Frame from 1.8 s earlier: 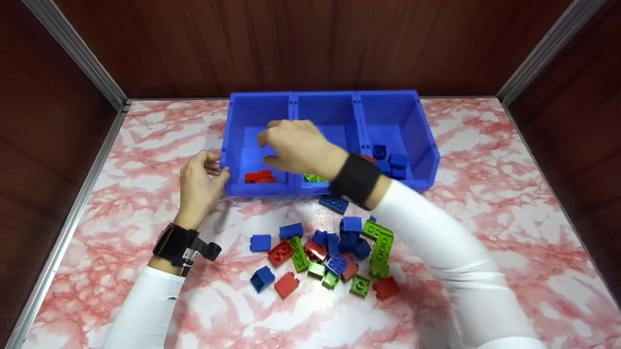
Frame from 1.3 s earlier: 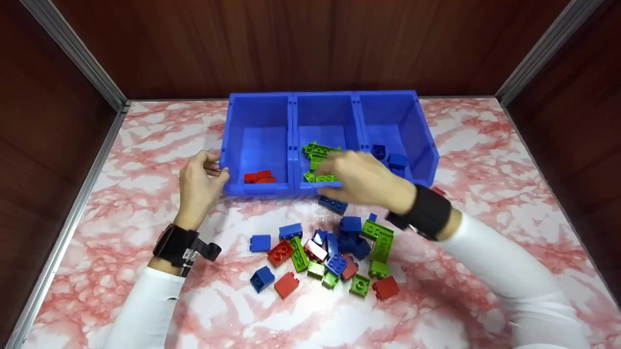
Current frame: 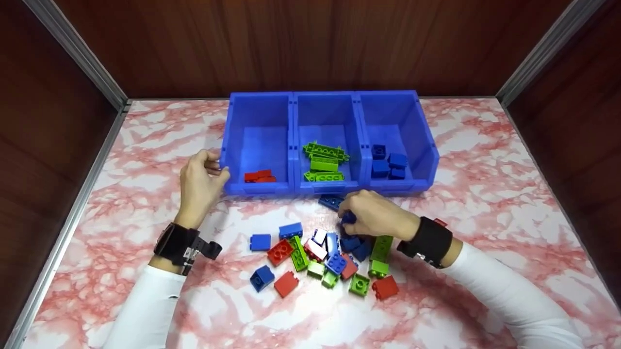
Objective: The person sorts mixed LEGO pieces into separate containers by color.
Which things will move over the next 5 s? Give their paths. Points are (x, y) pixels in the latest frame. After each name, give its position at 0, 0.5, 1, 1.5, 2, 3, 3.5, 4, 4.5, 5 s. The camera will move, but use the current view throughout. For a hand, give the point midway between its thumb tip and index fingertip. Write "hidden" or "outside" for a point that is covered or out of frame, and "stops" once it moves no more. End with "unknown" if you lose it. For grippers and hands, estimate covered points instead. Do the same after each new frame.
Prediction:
blue square brick: (348, 218) (378, 194) (390, 165) (384, 163) stops
blue square brick: (349, 242) (349, 242) (349, 242) (349, 242) (349, 242) (349, 242) (349, 242) (346, 236) (355, 225) (389, 188)
right hand: (348, 221) (373, 197) (386, 167) (379, 164) (377, 170) (372, 192) (349, 233) (347, 240) (354, 228) (384, 192)

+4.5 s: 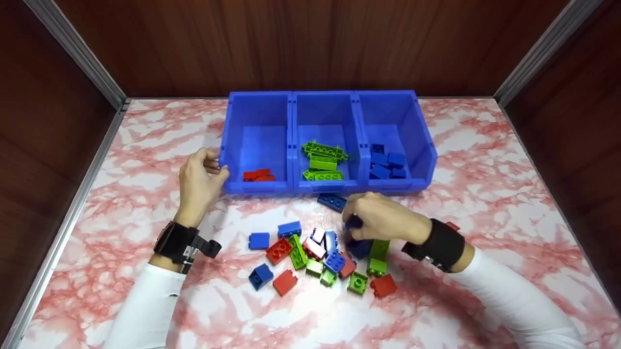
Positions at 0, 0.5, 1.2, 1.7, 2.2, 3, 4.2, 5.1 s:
blue square brick: (353, 223) (387, 187) (385, 161) stops
tiny blue brick: (371, 215) (371, 215) (371, 215) (371, 215) (371, 215) (375, 214) (384, 174) (381, 163)
right hand: (352, 227) (382, 191) (385, 160) (387, 162) (380, 198) (380, 209) (384, 176) (381, 165)

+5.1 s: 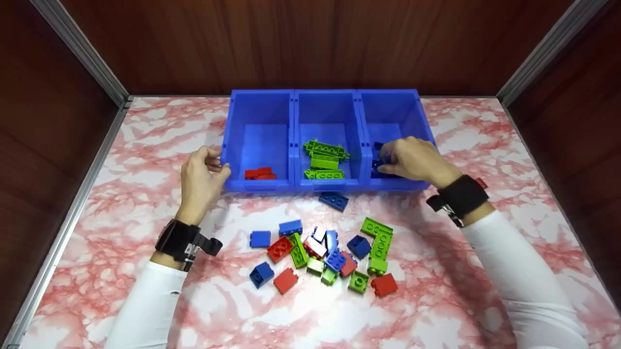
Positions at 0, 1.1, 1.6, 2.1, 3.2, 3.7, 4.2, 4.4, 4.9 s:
long dark blue brick: (334, 201) (332, 200) (343, 207) (341, 205) (384, 158) (384, 141) (381, 142) (382, 144) (384, 148)
right hand: (383, 164) (344, 211) (353, 215) (349, 210) (384, 161) (388, 142) (385, 144) (386, 146) (399, 144)

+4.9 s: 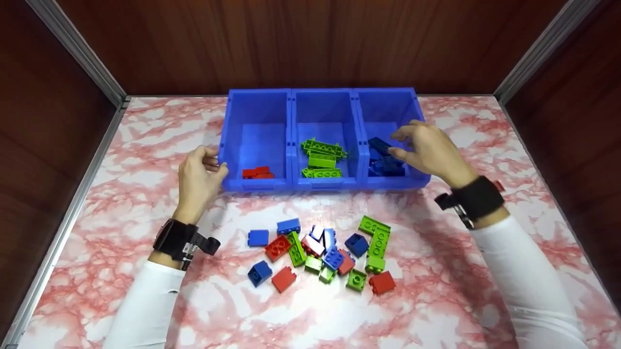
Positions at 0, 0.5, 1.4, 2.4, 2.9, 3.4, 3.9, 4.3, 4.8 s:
narrow blue brick: (288, 226) (288, 226) (288, 226) (288, 226) (294, 221) (301, 215) (348, 197) (394, 180) hidden
left hand: (226, 157) (226, 156) (226, 156) (306, 212) (304, 221) (308, 218) (357, 201) (402, 187) (415, 170)
right hand: (396, 142) (438, 134) (435, 148) stops

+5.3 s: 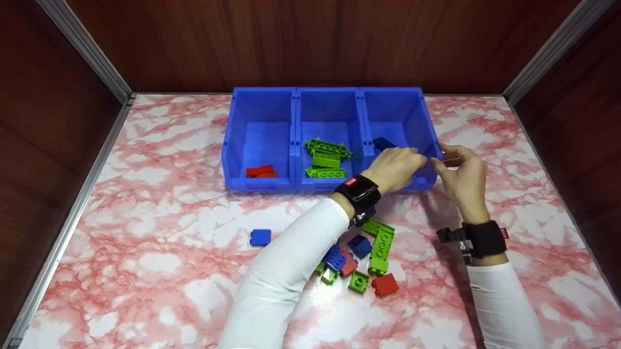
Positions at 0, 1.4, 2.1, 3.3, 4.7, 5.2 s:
left hand: (418, 168) (372, 247) (367, 247) (400, 166) (336, 216) (330, 229)

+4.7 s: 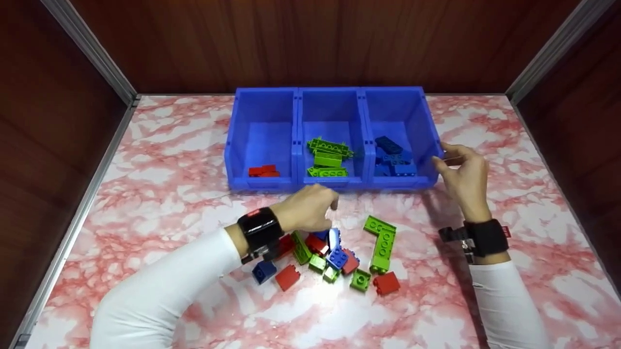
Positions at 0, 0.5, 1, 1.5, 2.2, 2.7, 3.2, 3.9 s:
small glossy blue brick: (321, 235) (323, 229) (319, 216) (330, 212) (346, 206) (391, 183) hidden hidden
left hand: (338, 214) (331, 228) (324, 219) (322, 217) (353, 207) (395, 181) (399, 165) (400, 164)

